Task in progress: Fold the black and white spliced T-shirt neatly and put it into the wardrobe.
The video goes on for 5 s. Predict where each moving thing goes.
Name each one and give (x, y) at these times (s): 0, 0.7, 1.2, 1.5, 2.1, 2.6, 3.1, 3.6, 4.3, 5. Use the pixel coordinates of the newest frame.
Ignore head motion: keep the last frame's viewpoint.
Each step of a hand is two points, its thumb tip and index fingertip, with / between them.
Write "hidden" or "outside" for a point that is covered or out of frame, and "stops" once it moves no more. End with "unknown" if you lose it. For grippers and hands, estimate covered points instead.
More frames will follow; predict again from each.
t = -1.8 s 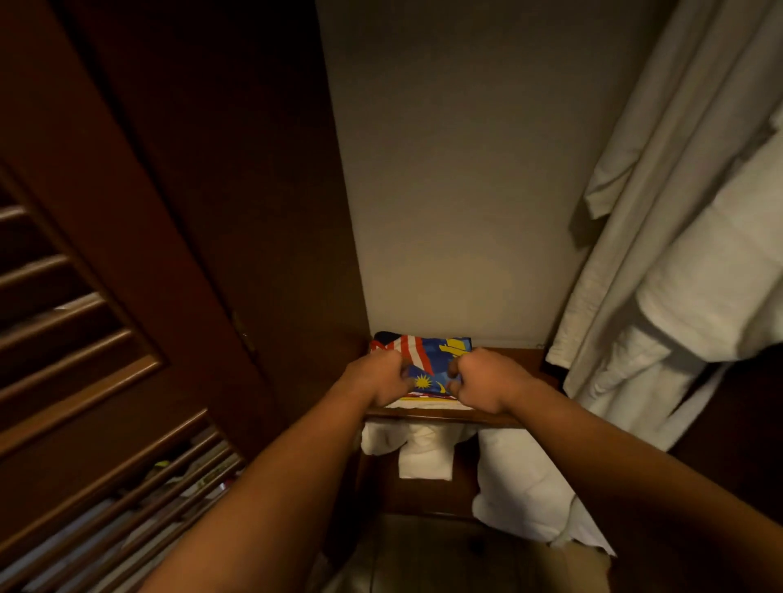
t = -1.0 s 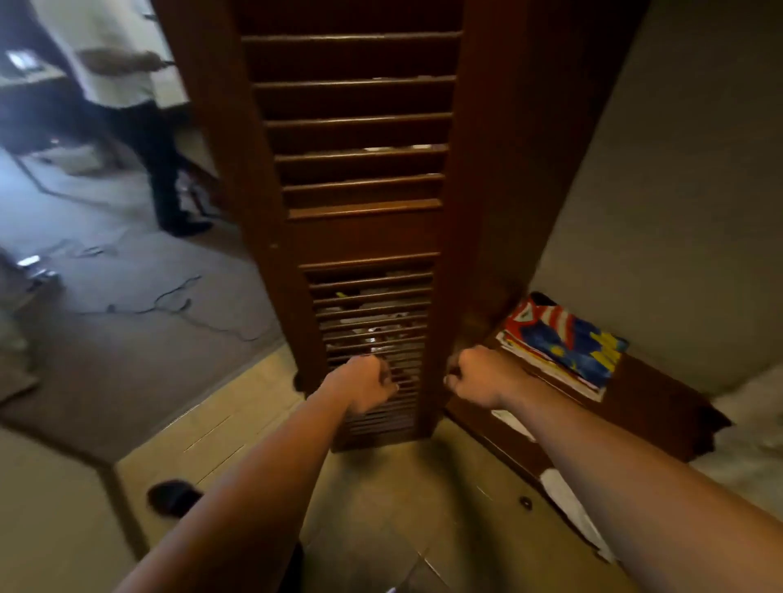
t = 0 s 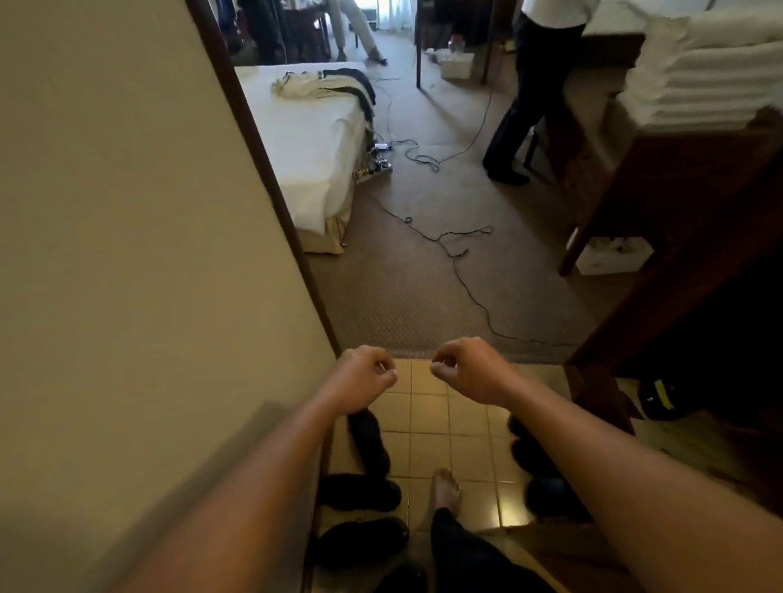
black and white T-shirt: (330, 82) (330, 82) (330, 82) (330, 82) (330, 82) (330, 82) (330, 82) (330, 82) (321, 86) (302, 44)
left hand: (400, 370)/(400, 370) (396, 196)/(397, 201) (371, 115)/(370, 122) (367, 89)/(366, 96) (342, 61)/(341, 66) (312, 43)/(312, 47) (289, 39)/(290, 44) (282, 63)/(282, 65) (279, 72)/(280, 74) (270, 39)/(264, 44)
right hand: (431, 366)/(431, 368) (431, 196)/(431, 203) (392, 114)/(394, 120) (386, 92)/(386, 96) (359, 57)/(361, 61) (327, 39)/(329, 43) (309, 45)/(313, 49) (299, 66)/(299, 69) (292, 66)/(294, 68) (268, 20)/(272, 24)

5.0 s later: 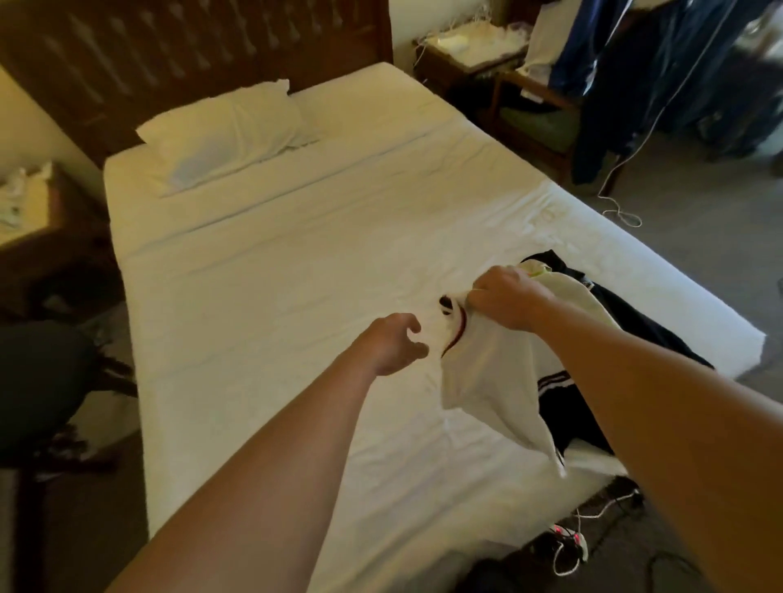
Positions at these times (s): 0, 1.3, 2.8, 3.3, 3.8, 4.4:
black and white T-shirt: (538, 379) outside outside (4, 422) outside outside
left hand: (428, 349)/(418, 332) outside outside outside outside outside
right hand: (476, 291)/(478, 306) outside outside outside/(9, 27) outside (26, 211)/outside

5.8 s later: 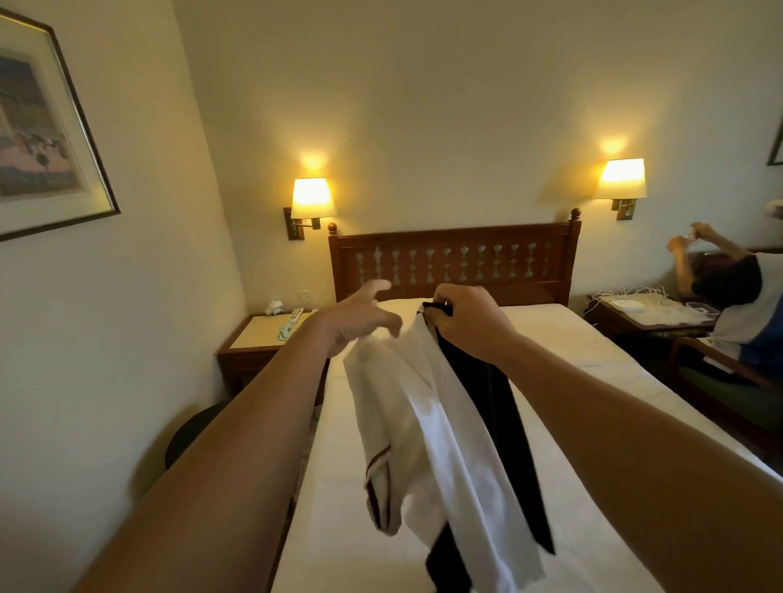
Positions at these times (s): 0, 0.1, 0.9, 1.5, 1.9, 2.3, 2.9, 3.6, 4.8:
black and white T-shirt: (453, 434) (465, 443) (485, 454) (501, 497) (464, 395) (441, 278) (460, 527) outside outside
left hand: (407, 332)/(393, 289) (434, 336)/(428, 320) (453, 350)/(435, 358) (409, 440)/(398, 438) (389, 329)/(393, 327) (367, 233)/(368, 218) outside outside (525, 587)/(501, 557)
right hand: (428, 307)/(435, 315) (432, 309)/(440, 315) (582, 411)/(571, 414) (587, 429)/(591, 433) (547, 342)/(547, 343) (547, 274)/(539, 272) outside/(582, 586) outside (561, 539)/(567, 520)

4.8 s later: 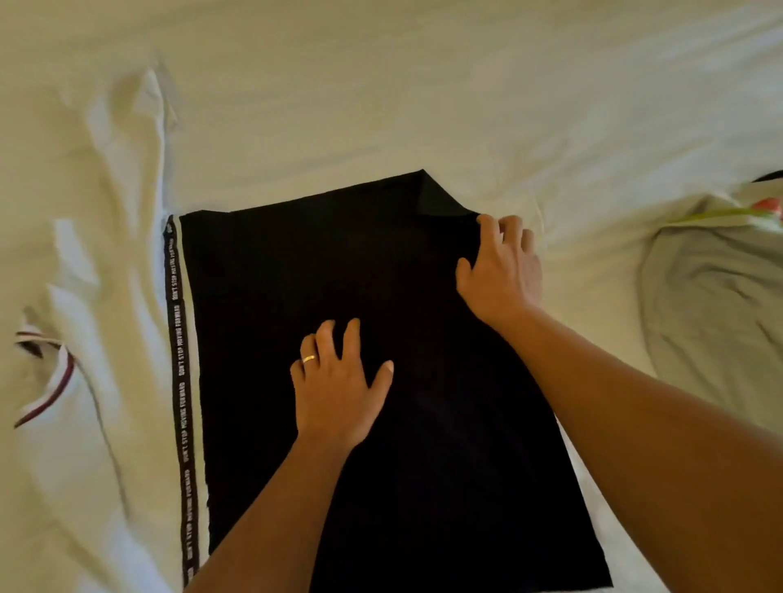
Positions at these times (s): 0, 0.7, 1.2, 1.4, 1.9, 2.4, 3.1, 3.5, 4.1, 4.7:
black and white T-shirt: (330, 391) (322, 380) (310, 406) (315, 414) (254, 454) (231, 475) (211, 534) (191, 568) outside outside
left hand: (390, 361)/(353, 318) (418, 383)/(384, 333) (373, 572)/(340, 506) outside/(299, 536) outside outside outside outside outside outside
right hand: (467, 259)/(484, 221) (447, 264)/(456, 223) (496, 533)/(515, 473) (506, 562)/(528, 505) outside/(259, 570) outside/(269, 555) outside/(262, 561) outside outside outside

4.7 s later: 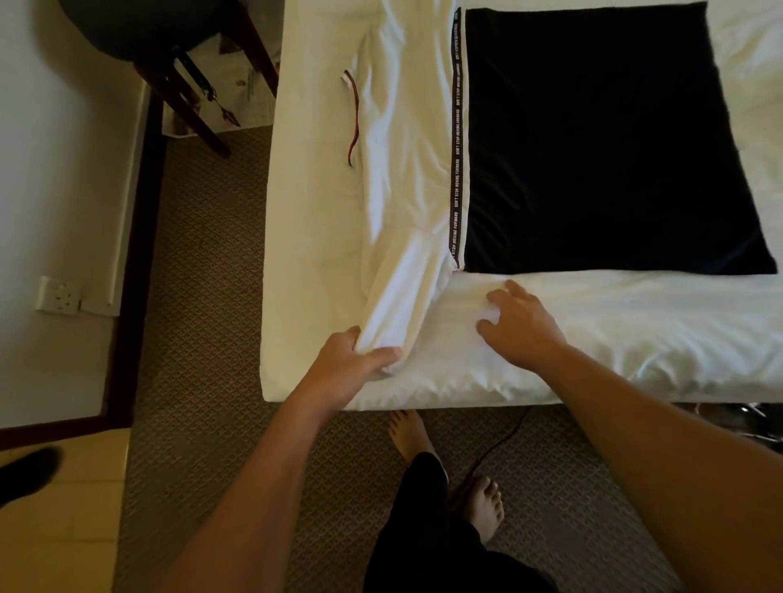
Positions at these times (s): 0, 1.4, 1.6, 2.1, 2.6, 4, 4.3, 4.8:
black and white T-shirt: (544, 147) (543, 209) (541, 219) (540, 218) (547, 198) (471, 106) (454, 92) (445, 106)
left hand: (403, 350)/(393, 345) (443, 503)/(445, 513) (386, 391)/(393, 394) (385, 304)/(388, 306) (375, 330)/(376, 338) (354, 160)/(355, 173) (359, 166)/(359, 180) (318, 153)/(318, 165)
right hand: (482, 320)/(490, 293) (488, 423)/(499, 429) (488, 389)/(501, 400) (486, 354)/(500, 355) (501, 379)/(502, 379) (367, 99)/(361, 99) (351, 79)/(346, 66) (328, 80)/(325, 66)

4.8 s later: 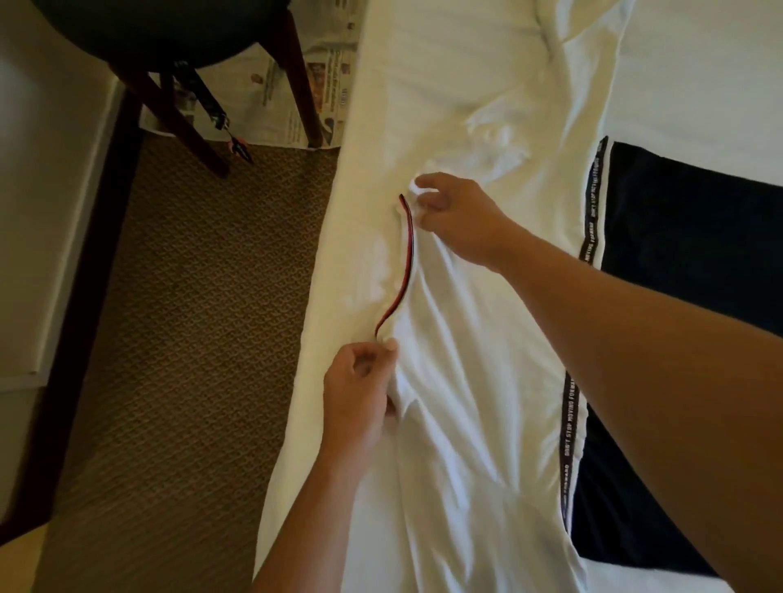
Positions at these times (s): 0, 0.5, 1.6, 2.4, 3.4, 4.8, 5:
black and white T-shirt: (612, 355) (666, 370) (720, 382) (732, 325) (708, 300) (746, 354) (762, 355)
left hand: (394, 343)/(387, 354) (388, 443)/(370, 436) (559, 580)/(582, 555) (642, 374)/(639, 387) (697, 400)/(674, 354) (602, 569)/(594, 585) (648, 438)/(649, 439)
right hand: (421, 218)/(416, 187) (588, 394)/(577, 382) outside outside outside (672, 440)/(671, 389) (653, 419)/(647, 380)

